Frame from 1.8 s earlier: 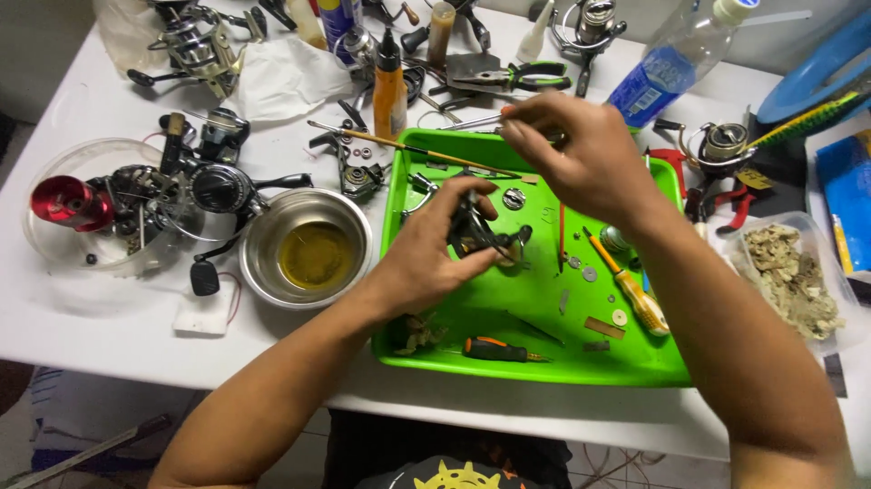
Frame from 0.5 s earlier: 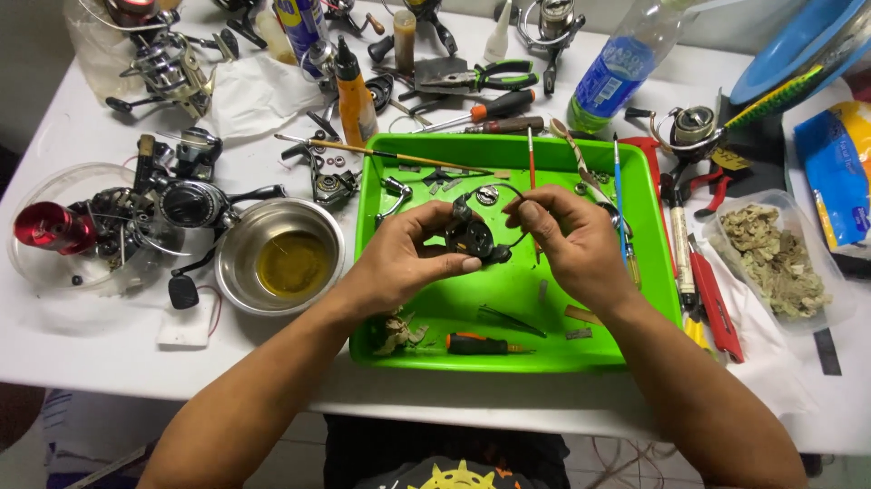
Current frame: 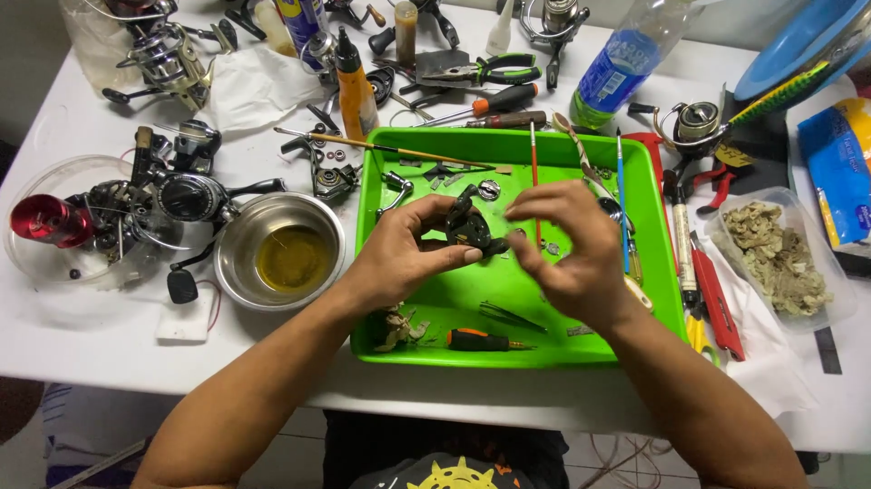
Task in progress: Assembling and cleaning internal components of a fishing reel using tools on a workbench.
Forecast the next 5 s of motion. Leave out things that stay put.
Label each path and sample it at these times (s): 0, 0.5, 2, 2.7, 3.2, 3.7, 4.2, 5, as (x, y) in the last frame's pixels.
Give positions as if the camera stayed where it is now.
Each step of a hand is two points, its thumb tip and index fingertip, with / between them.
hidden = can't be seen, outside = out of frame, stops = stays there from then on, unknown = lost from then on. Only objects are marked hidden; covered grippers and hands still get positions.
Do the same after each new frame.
right hand: (505, 236)/(508, 217) (527, 224)/(511, 205) (520, 235)/(507, 208) (515, 240)/(508, 213) (529, 197)/(509, 205) (520, 222)/(515, 204) (493, 266)/(499, 226) (630, 312)/(631, 337)

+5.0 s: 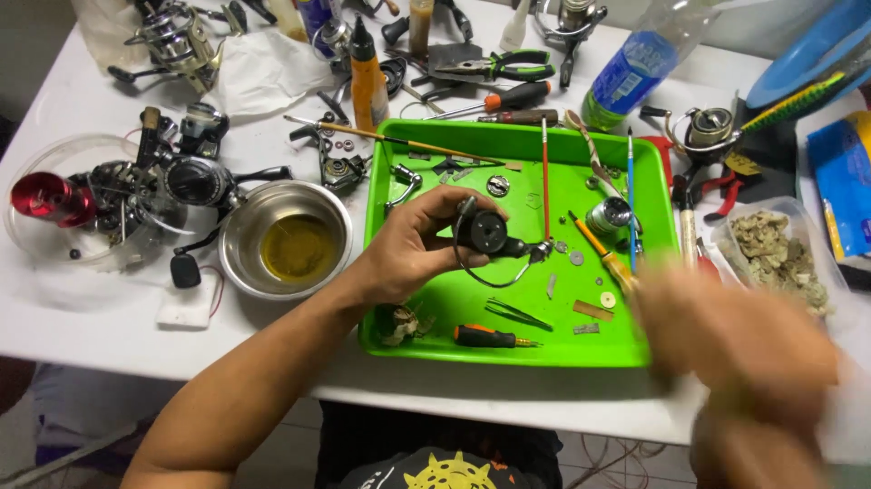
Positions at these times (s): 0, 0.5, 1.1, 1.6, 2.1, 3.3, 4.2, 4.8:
black reel rotor with bail wire: (487, 235) (484, 236) (481, 229) (482, 237) (471, 212) (473, 214) (490, 238) (490, 238)
red-handled paintbrush: (546, 187) (546, 187) (546, 187) (543, 182) (618, 176) (585, 202) (636, 214) (633, 216)
left hand: (487, 259)/(491, 205) (487, 263)/(492, 205) (479, 256)/(485, 199) (484, 266)/(490, 207) (477, 244)/(471, 188) (480, 244)/(475, 188) (490, 262)/(493, 216) (493, 265)/(497, 213)

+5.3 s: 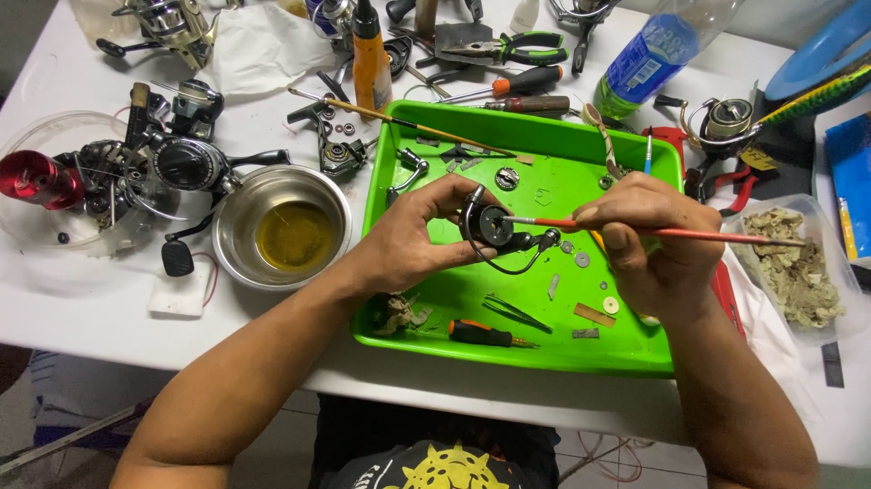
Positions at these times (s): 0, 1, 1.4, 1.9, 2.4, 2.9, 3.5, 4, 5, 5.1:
black reel rotor with bail wire: (494, 227) (446, 179) (457, 183) (475, 202) (477, 204) (493, 231) (493, 235) stops
red-handled paintbrush: (653, 231) (575, 214) (595, 202) (580, 210) (630, 191) (657, 227) (658, 227) (655, 213) (672, 250) (678, 251)
left hand: (492, 254)/(492, 210) (449, 203)/(439, 159) (462, 215)/(452, 163) (487, 235)/(477, 174) (485, 234)/(478, 176) (489, 257)/(498, 208) (488, 261)/(499, 208) (484, 262)/(512, 205) (487, 261)/(508, 195) (487, 263)/(508, 198)
right hand: (608, 226)/(589, 216) (546, 218)/(534, 217) (561, 205)/(547, 203) (544, 220)/(531, 218) (597, 185)/(578, 187) (628, 231)/(598, 221) (626, 233)/(596, 227) (623, 212)/(601, 215) (630, 241)/(608, 239) (630, 242)/(609, 240)

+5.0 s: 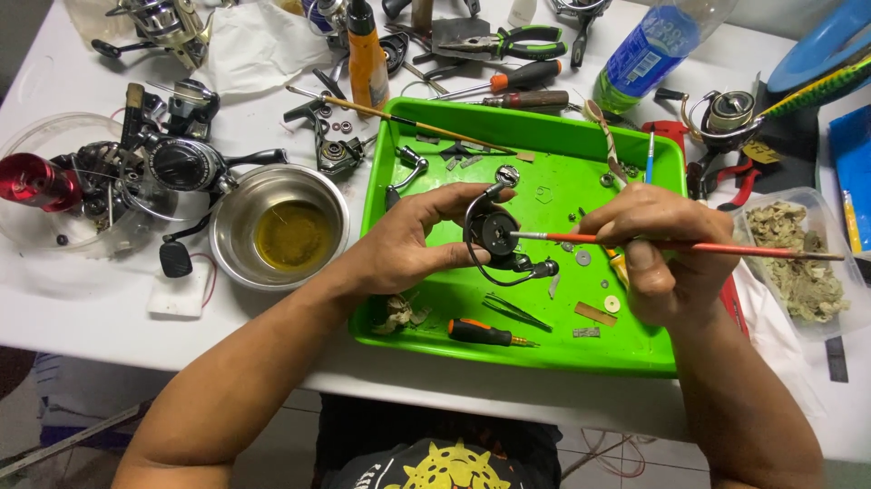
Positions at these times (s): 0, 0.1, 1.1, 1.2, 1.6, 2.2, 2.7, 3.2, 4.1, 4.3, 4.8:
black reel rotor with bail wire: (497, 235) (496, 235) (498, 241) (498, 242) (498, 242) (495, 235) (497, 239) (498, 243) (499, 261) stops
red-handled paintbrush: (674, 244) (680, 246) (676, 241) (675, 236) (688, 209) (667, 246) (669, 251) (676, 253) (657, 199) (645, 201) (661, 203)
left hand: (487, 258)/(507, 191) (487, 260)/(507, 194) (481, 264)/(500, 200) (482, 266)/(501, 201) (488, 268)/(510, 202) (484, 259)/(512, 202) (484, 260)/(511, 198) (483, 265)/(514, 200) (477, 276)/(500, 218) stops
right hand: (631, 236)/(609, 234) (631, 237)/(609, 236) (622, 227)/(615, 232) (624, 220)/(616, 232) (660, 197)/(643, 220) (621, 236)/(606, 228) (619, 251)/(601, 239) (627, 257)/(607, 246) (635, 198)/(615, 210) (624, 198)/(605, 210) (636, 201)/(617, 215)

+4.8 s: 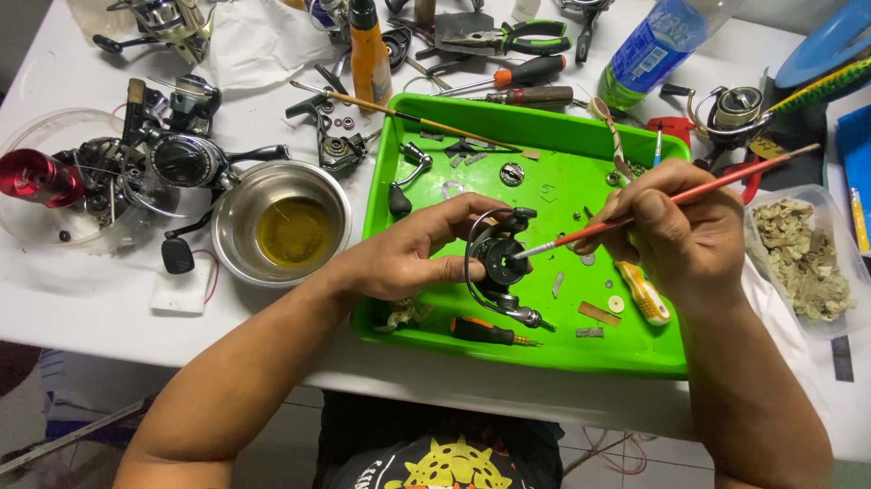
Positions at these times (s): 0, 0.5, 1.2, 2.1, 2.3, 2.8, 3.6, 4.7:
black reel rotor with bail wire: (502, 259) (503, 258) (499, 253) (466, 183) (467, 185) (477, 201) (491, 234) (493, 247)
red-handled paintbrush: (667, 201) (680, 207) (698, 210) (587, 214) (586, 216) (666, 197) (673, 237) (670, 245)
left hand: (479, 272)/(509, 216) (479, 269)/(508, 213) (477, 259)/(503, 206) (452, 205)/(452, 132) (454, 206)/(455, 134) (457, 220)/(469, 159) (468, 245)/(494, 185) (469, 250)/(503, 203)
right hand: (641, 199)/(621, 213) (649, 199)/(625, 216) (678, 190)/(657, 207) (548, 217)/(536, 213) (548, 218)/(537, 216) (627, 185)/(604, 189) (641, 233)/(613, 227) (636, 250)/(606, 239)

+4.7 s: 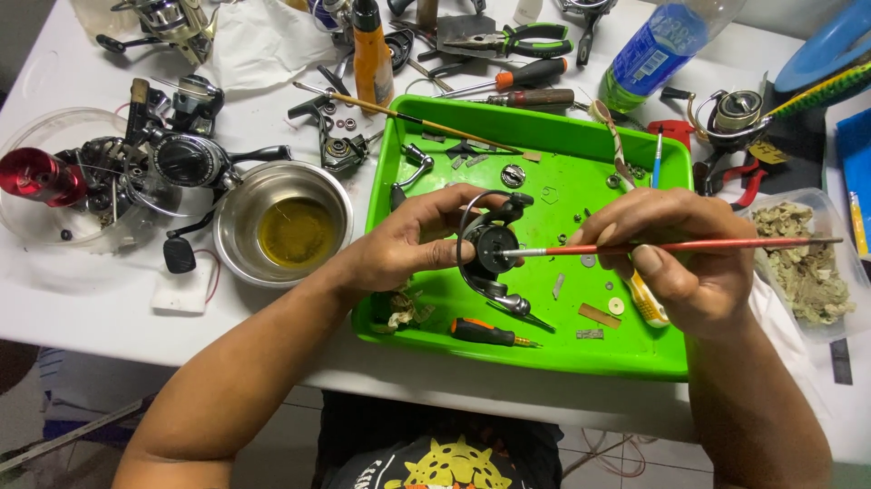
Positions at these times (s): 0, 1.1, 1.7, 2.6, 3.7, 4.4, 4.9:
red-handled paintbrush: (670, 246) (680, 250) (689, 239) (678, 224) (664, 213) (698, 236) (697, 262)
left hand: (470, 251)/(504, 203) (472, 250)/(505, 205) (470, 249)/(507, 205) (471, 247)/(516, 211) (472, 254)/(518, 223) (452, 224)/(508, 202) (456, 224)/(505, 198)
right hand: (636, 251)/(606, 240) (644, 253)/(616, 245) (662, 251)/(619, 233) (645, 214)/(618, 224) (642, 208)/(618, 221) (691, 235)/(663, 221) (685, 259)/(646, 249)

